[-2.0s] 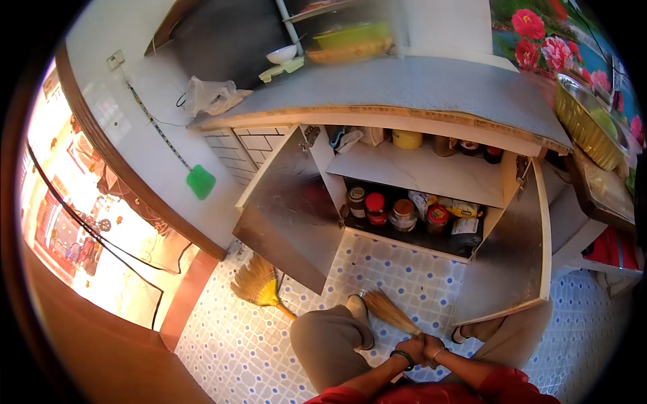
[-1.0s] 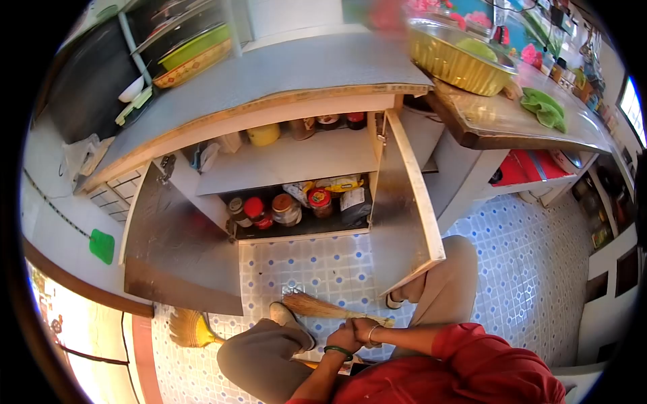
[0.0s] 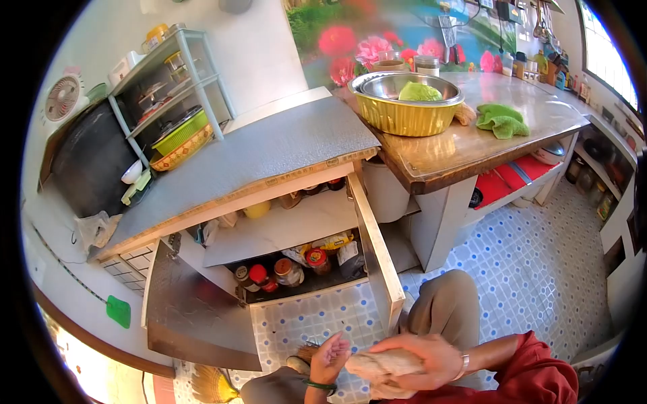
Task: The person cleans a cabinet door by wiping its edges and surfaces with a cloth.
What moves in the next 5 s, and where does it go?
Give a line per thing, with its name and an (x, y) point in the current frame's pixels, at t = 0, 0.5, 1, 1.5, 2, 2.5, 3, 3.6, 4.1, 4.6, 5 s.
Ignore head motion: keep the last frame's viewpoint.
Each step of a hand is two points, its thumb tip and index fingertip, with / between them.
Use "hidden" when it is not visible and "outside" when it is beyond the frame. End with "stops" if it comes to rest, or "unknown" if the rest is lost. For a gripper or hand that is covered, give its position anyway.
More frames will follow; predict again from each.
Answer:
beige cleaning cloth: (384, 368) (370, 277) (355, 222) (352, 195) (386, 305) (345, 186) (364, 251) (347, 201) (352, 210) (374, 293) (345, 185)
cabinet door with foil lining and tile-pattern front: (376, 258) (370, 227) (373, 255) (369, 248) (367, 228) (374, 249) (373, 242) (376, 249) (375, 251) (370, 236) (375, 250)
left hand: (352, 357)/(341, 333) (416, 303)/(382, 272) (395, 304)/(369, 268) (395, 307)/(372, 273) (411, 300)/(388, 276) (397, 302)/(370, 266) (399, 303)/(375, 270) (400, 298)/(370, 267) (396, 302)/(371, 267) (406, 307)/(386, 280) (397, 300)/(370, 269)
right hand: (394, 382)/(376, 345) (390, 294)/(371, 278) (358, 217)/(352, 212) (343, 186)/(345, 185) (395, 315)/(386, 304) (348, 179)/(345, 178) (367, 245)/(363, 235) (352, 193)/(349, 190) (350, 200)/(351, 198) (383, 280)/(374, 275) (345, 173)/(344, 171)

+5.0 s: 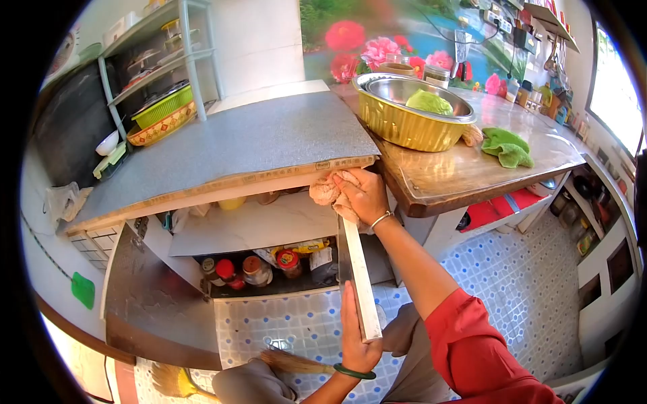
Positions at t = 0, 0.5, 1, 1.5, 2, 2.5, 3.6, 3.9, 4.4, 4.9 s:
beige cleaning cloth: (333, 192) (361, 311) (420, 341) (390, 302) (341, 182) (347, 186) (394, 336) (401, 341) (379, 350) (373, 350)
cabinet door with foil lining and tile-pattern front: (354, 265) (348, 245) (352, 258) (352, 252) (353, 260) (350, 261) (355, 260) (353, 266) (362, 271) (360, 265)
left hand: (376, 326)/(349, 290) (382, 334)/(359, 299) (386, 326)/(347, 293) (392, 327)/(361, 297) (382, 322)/(350, 289) (380, 322)/(347, 289) (394, 325)/(353, 290) (385, 330)/(347, 292) (365, 349)/(353, 329) (364, 347)/(352, 328)
right hand: (334, 179)/(333, 176) (365, 304)/(359, 290) (435, 321)/(416, 327) (377, 305)/(369, 285) (344, 176)/(346, 171) (337, 190)/(340, 179) (385, 342)/(379, 323) (403, 344)/(400, 322) (373, 348)/(379, 346) (370, 350)/(369, 349)

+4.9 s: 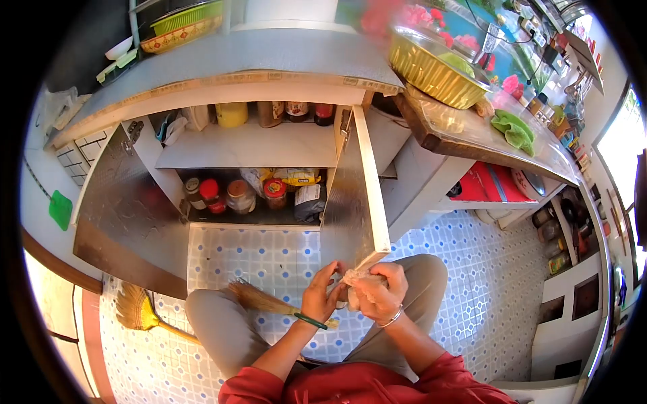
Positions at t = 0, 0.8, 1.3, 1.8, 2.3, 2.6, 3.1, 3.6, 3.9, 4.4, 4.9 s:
beige cleaning cloth: (360, 282) (370, 278) (372, 277) (350, 298) (325, 293) (373, 235) (324, 296) (350, 197) (337, 198) (325, 270) (331, 301)
cabinet door with foil lining and tile-pattern front: (355, 197) (355, 199) (356, 205) (351, 206) (339, 206) (339, 203) (334, 209) (329, 209) (346, 207) (327, 199) (337, 211)
left hand: (343, 286)/(335, 262) (339, 292)/(336, 271) (340, 288)/(335, 268) (336, 293)/(329, 274) (338, 316)/(320, 281) (377, 259)/(363, 211) (323, 291)/(319, 279) (358, 229)/(346, 183) (333, 196)/(329, 180) (319, 264)/(319, 262) (323, 297)/(324, 296)
right hand: (356, 282)/(357, 279) (361, 278)/(367, 278) (366, 276)/(369, 275) (345, 300)/(348, 292) (374, 308)/(360, 281) (431, 250)/(402, 210) (413, 249)/(378, 217) (422, 256)/(394, 228) (433, 250)/(428, 222) (405, 223)/(396, 197) (426, 258)/(404, 227)

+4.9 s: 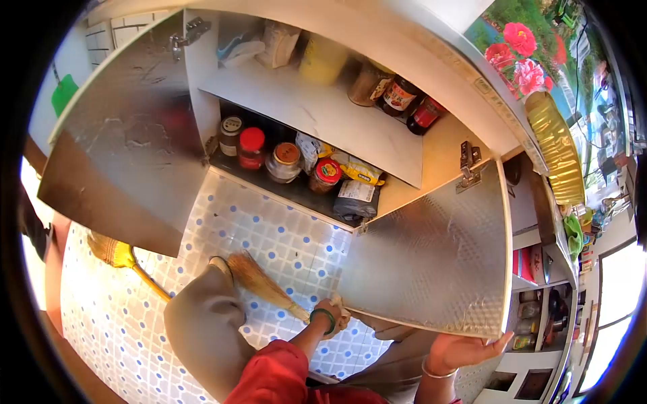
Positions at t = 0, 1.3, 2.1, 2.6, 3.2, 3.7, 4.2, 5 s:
beige cleaning cloth: (339, 312) (325, 317) (379, 356) (479, 366) (467, 337) (482, 339) (444, 334) (471, 338)
cabinet door with foil lining and tile-pattern front: (435, 258) (456, 266) (458, 258) (458, 258) (480, 263) (484, 263) (479, 258) (474, 254)
left hand: (333, 305)/(333, 303) (337, 313)/(346, 302) (381, 368)/(383, 356) (467, 325)/(473, 299) (527, 330)/(515, 295) (520, 337)/(514, 303) (522, 329)/(512, 301) (521, 335)/(509, 301)
right hand: (506, 341)/(501, 308) (507, 337)/(501, 298) (385, 361)/(373, 342) (470, 376)/(492, 354) (446, 351)/(472, 348) (463, 354)/(489, 352) (423, 343)/(445, 343) (449, 350)/(476, 349)

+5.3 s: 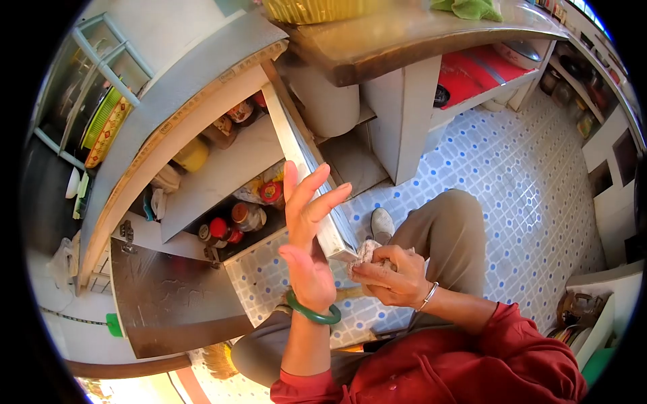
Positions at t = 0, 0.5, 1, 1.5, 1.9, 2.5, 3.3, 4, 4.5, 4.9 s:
beige cleaning cloth: (368, 256) (362, 257) (369, 265) (366, 264) (346, 266) (388, 295) (397, 281) (389, 273) (382, 281) (356, 257)
cabinet door with foil lining and tile-pattern front: (308, 177) (309, 172) (308, 175) (306, 177) (300, 163) (306, 169) (306, 167) (300, 165) (298, 163) (298, 157)
right hand: (366, 277)/(356, 268) (353, 273)/(349, 264) (361, 284)/(352, 274) (363, 274)/(351, 269) (351, 271)/(341, 251) (384, 297)/(370, 263) (405, 288)/(381, 249) (401, 287)/(373, 246) (381, 287)/(355, 276) (367, 272)/(337, 248)

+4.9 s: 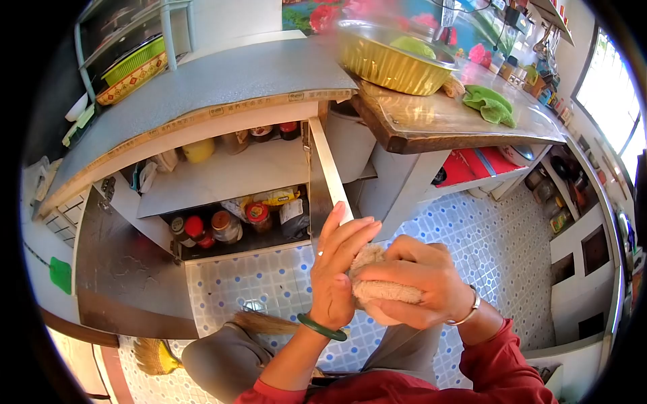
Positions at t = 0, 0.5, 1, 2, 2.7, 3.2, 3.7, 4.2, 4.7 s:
beige cleaning cloth: (382, 286) (384, 307) (392, 291) (388, 314) (374, 325) (364, 339) (328, 340) (313, 335) (361, 346)
cabinet door with foil lining and tile-pattern front: (329, 194) (327, 199) (328, 197) (328, 198) (333, 197) (337, 220) stops
left hand: (344, 278)/(374, 227) (336, 276)/(368, 226) (349, 276)/(376, 226) (341, 278)/(371, 229) (343, 279)/(374, 229) (331, 339)/(329, 313) (303, 349)/(307, 332) (258, 342)/(266, 318) (352, 349)/(341, 329)
right hand: (386, 299)/(372, 275) (383, 315)/(371, 305) (388, 301)/(376, 276) (388, 317)/(375, 312) (370, 332)/(364, 313) (397, 323)/(367, 310) (364, 320)/(336, 314) (372, 317)/(358, 313) (360, 355)/(355, 350)

